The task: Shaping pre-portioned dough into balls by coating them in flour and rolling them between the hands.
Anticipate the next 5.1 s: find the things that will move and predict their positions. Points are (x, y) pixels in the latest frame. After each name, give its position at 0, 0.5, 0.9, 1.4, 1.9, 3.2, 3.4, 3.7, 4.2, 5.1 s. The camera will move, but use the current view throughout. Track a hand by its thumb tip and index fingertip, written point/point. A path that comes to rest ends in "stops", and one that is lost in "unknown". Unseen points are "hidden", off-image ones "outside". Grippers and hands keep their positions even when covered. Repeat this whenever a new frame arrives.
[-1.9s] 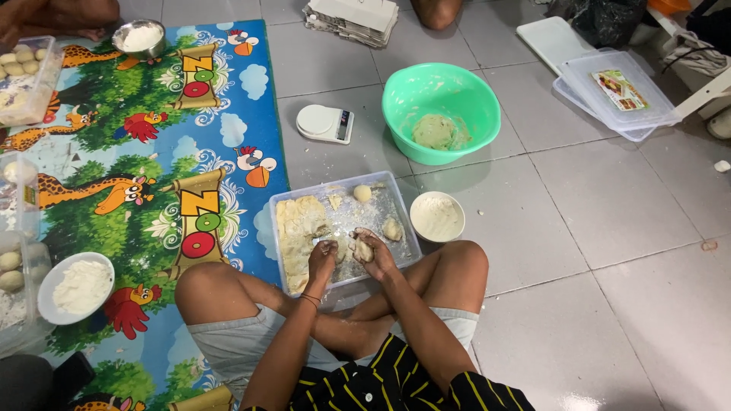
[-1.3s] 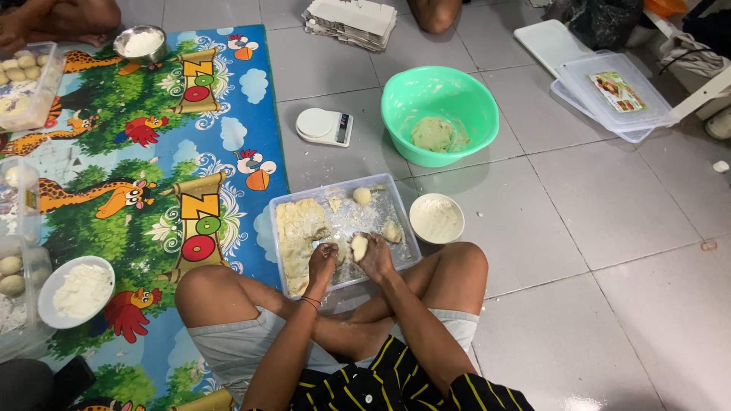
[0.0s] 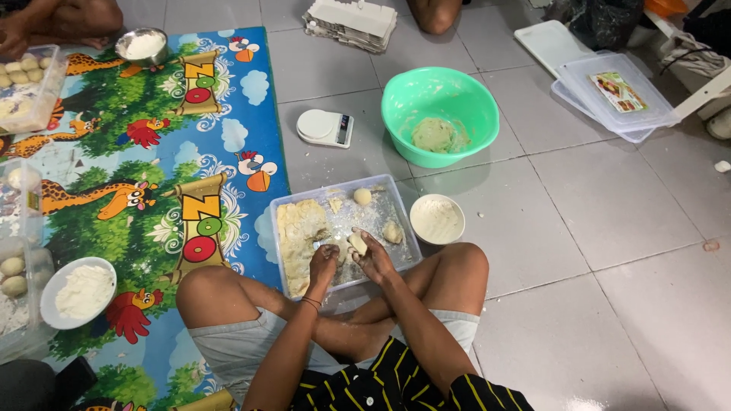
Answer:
right hand: (364, 235)/(355, 231) (371, 225)/(369, 245) (367, 230)/(355, 229) (376, 226)/(370, 245) (372, 228)/(364, 241) (354, 245)/(351, 234) (355, 243)/(351, 233) (353, 245)/(351, 233) (354, 247)/(352, 234) (351, 237)/(350, 235)

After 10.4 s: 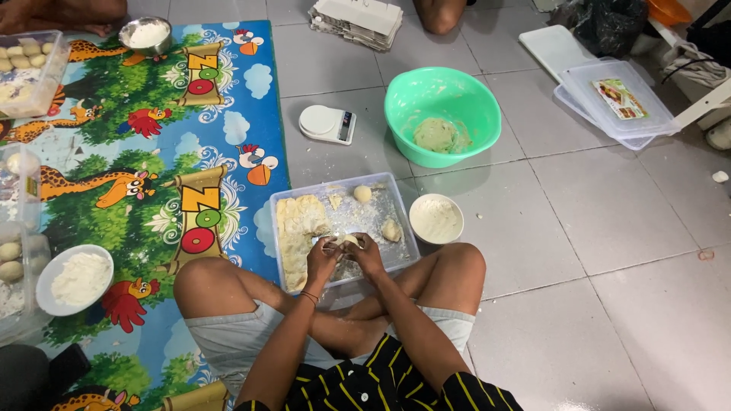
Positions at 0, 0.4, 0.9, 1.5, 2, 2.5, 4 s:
pale dough piece: (346, 241) (344, 242) (338, 241) (340, 243) (340, 243) (343, 242) (331, 240)
left hand: (343, 245)/(335, 239) (344, 242)/(337, 236) (335, 240)/(332, 241) (334, 240)/(334, 246) (335, 240)/(332, 248) (340, 243)/(335, 245) (332, 230)/(329, 236)

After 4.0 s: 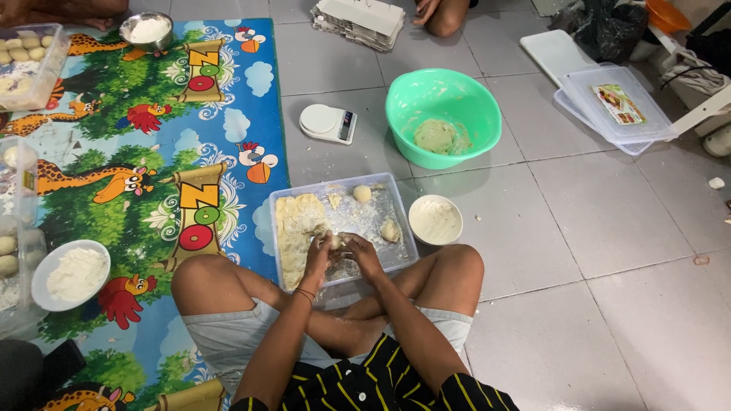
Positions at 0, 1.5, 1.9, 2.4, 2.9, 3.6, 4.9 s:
pale dough piece: (331, 240) (311, 242) (311, 247) (307, 238) (311, 248) (313, 247) (310, 238)
left hand: (332, 229)/(329, 235) (307, 229)/(309, 228) (293, 225)/(305, 244) (296, 223)/(311, 221) (297, 224)/(308, 243) (306, 224)/(313, 239) (300, 222)/(312, 225)

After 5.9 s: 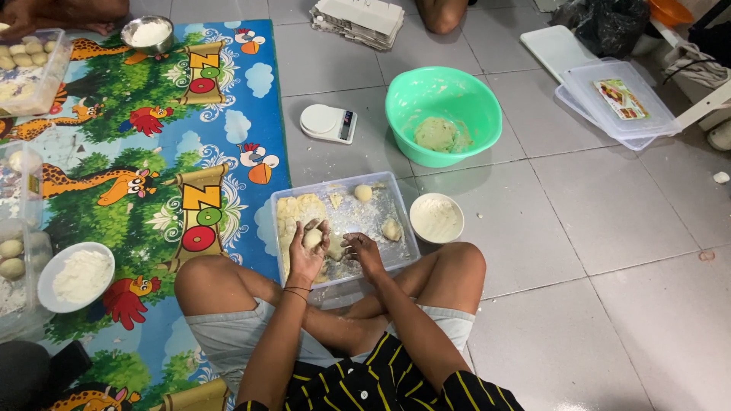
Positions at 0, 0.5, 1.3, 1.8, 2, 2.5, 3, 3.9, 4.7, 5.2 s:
pale dough piece: (312, 239) (319, 243) (320, 247) (358, 245) (359, 250) (359, 245) (355, 247) (354, 243) (355, 246) (359, 248)
left hand: (295, 221)/(314, 222) (308, 228)/(316, 230) (307, 226)/(319, 233) (322, 228)/(332, 224) (326, 232)/(332, 231) (326, 234)/(330, 234) (328, 234)/(330, 235) (330, 235)/(331, 235) stops
right hand: (348, 236)/(344, 237) (347, 237)/(343, 237) (346, 238)/(344, 238) (361, 226)/(350, 237) (359, 227)/(356, 242) (361, 227)/(352, 236) (362, 232)/(353, 235) (359, 228)/(352, 231) (356, 231)/(349, 232) (363, 234)/(353, 234)

